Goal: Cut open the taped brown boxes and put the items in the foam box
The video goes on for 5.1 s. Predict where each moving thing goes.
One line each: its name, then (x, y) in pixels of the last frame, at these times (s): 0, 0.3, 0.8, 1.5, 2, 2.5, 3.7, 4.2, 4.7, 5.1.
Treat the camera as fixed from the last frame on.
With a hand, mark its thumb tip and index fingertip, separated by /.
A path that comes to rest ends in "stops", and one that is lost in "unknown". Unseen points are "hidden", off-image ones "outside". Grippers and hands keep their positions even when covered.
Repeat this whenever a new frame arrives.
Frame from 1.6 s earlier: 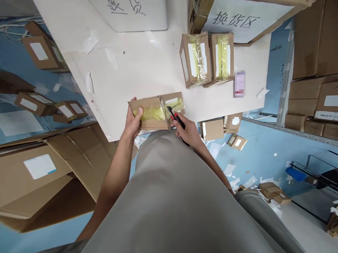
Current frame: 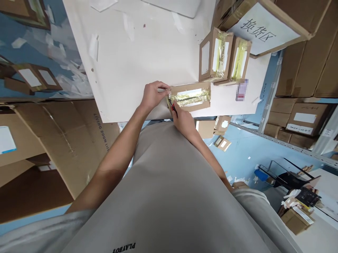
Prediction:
taped brown cardboard box: (189, 98) (189, 97) (188, 96) (192, 95) (185, 94) (182, 96) (181, 92) stops
red and black utility knife: (174, 108) (169, 105) (169, 111) (213, 106) (215, 107) (218, 107) stops
left hand: (169, 92)/(170, 89) (169, 92)/(170, 89) (166, 89)/(169, 88) (172, 86)/(169, 80) (179, 106)/(180, 98) (180, 113)/(179, 114) (183, 102)/(178, 93) (176, 90)/(172, 90) (178, 98)/(180, 95) (176, 96)/(178, 89)
right hand: (173, 111)/(173, 101) (171, 108)/(173, 99) (174, 120)/(171, 111) (216, 94)/(211, 94) (204, 93)/(200, 85) (198, 91)/(195, 81) (198, 88)/(197, 80) (189, 103)/(187, 98) (190, 102)/(189, 98) (190, 101)/(189, 95)

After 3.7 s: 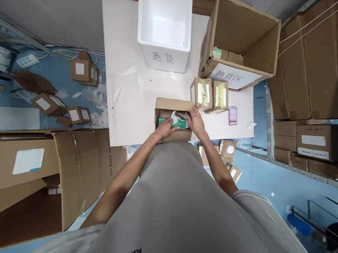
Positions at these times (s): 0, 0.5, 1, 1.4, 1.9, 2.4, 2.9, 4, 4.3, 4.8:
green and pink product package: (174, 124) (177, 124) (177, 124) (176, 121) (180, 108) (178, 106) (177, 106) (186, 110) (186, 112) (182, 113)
left hand: (177, 128)/(174, 121) (170, 119)/(168, 119) (173, 125)/(175, 122) (171, 123)/(174, 118) (177, 119)/(170, 113) (175, 114)/(170, 108) (179, 116)/(172, 106) (182, 125)/(177, 116) (177, 123)/(180, 119) (180, 124)/(172, 116)
right hand: (188, 116)/(187, 110) (182, 129)/(181, 124) stops

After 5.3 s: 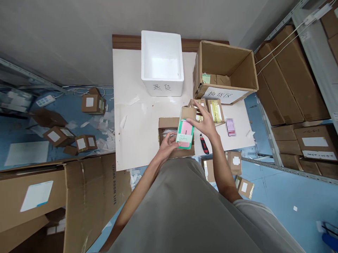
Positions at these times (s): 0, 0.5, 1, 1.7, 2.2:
right hand: (187, 118)/(191, 101) (189, 113)/(190, 112) (193, 109)/(193, 114) (198, 113)/(195, 110) (188, 112)/(186, 110)

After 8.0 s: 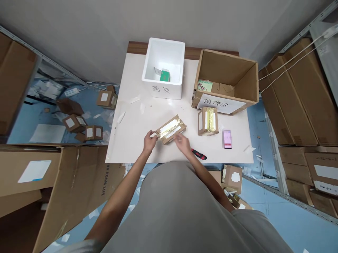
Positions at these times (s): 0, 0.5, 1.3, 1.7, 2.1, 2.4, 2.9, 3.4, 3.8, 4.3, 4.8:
taped brown cardboard box: (171, 130) (164, 138) (168, 142) (168, 141) (168, 143) (169, 143) (169, 143) (168, 146) (168, 147) (169, 143) (172, 142)
left hand: (155, 137)/(151, 130) (155, 148)/(155, 140) (153, 146)/(156, 145) (154, 153)/(156, 148) (155, 145)/(154, 141) (155, 145)/(154, 144) (157, 153)/(156, 145) (155, 145)/(154, 144) (154, 152)/(156, 153) (156, 146)/(155, 147) (159, 143)/(159, 143)
right hand: (175, 136)/(174, 133) (178, 145)/(179, 139) (182, 147)/(181, 146) (180, 154)/(179, 151) (182, 145)/(182, 144) (182, 145)/(182, 145) (180, 154)/(180, 148) (179, 147)/(182, 153) (182, 155)/(181, 153) (182, 143)/(183, 143) (186, 140)/(186, 141)

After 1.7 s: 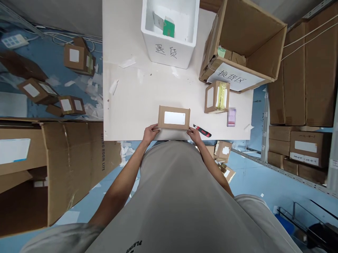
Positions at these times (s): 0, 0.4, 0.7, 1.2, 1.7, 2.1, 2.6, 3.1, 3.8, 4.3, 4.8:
taped brown cardboard box: (174, 118) (175, 120) (175, 120) (175, 120) (174, 123) (174, 124) (176, 120) (179, 118) (191, 118) (179, 116) (166, 115)
left hand: (160, 130)/(160, 124) (162, 121)/(159, 118) (161, 122)/(159, 121) (163, 130)/(160, 121) (160, 122)/(158, 121) (160, 128)/(160, 130) (163, 123)/(161, 124) (166, 120)/(165, 119) (190, 124)/(193, 120) (166, 115)/(164, 119) (150, 114)/(150, 118)
right hand: (187, 131)/(184, 128) (189, 122)/(189, 121) (190, 122)/(189, 122) (186, 132)/(185, 125) (187, 124)/(189, 130) (189, 132)/(187, 130) (191, 120)/(190, 120) (193, 118)/(192, 119) (206, 122)/(203, 127) (194, 119)/(192, 121) (168, 116)/(170, 118)

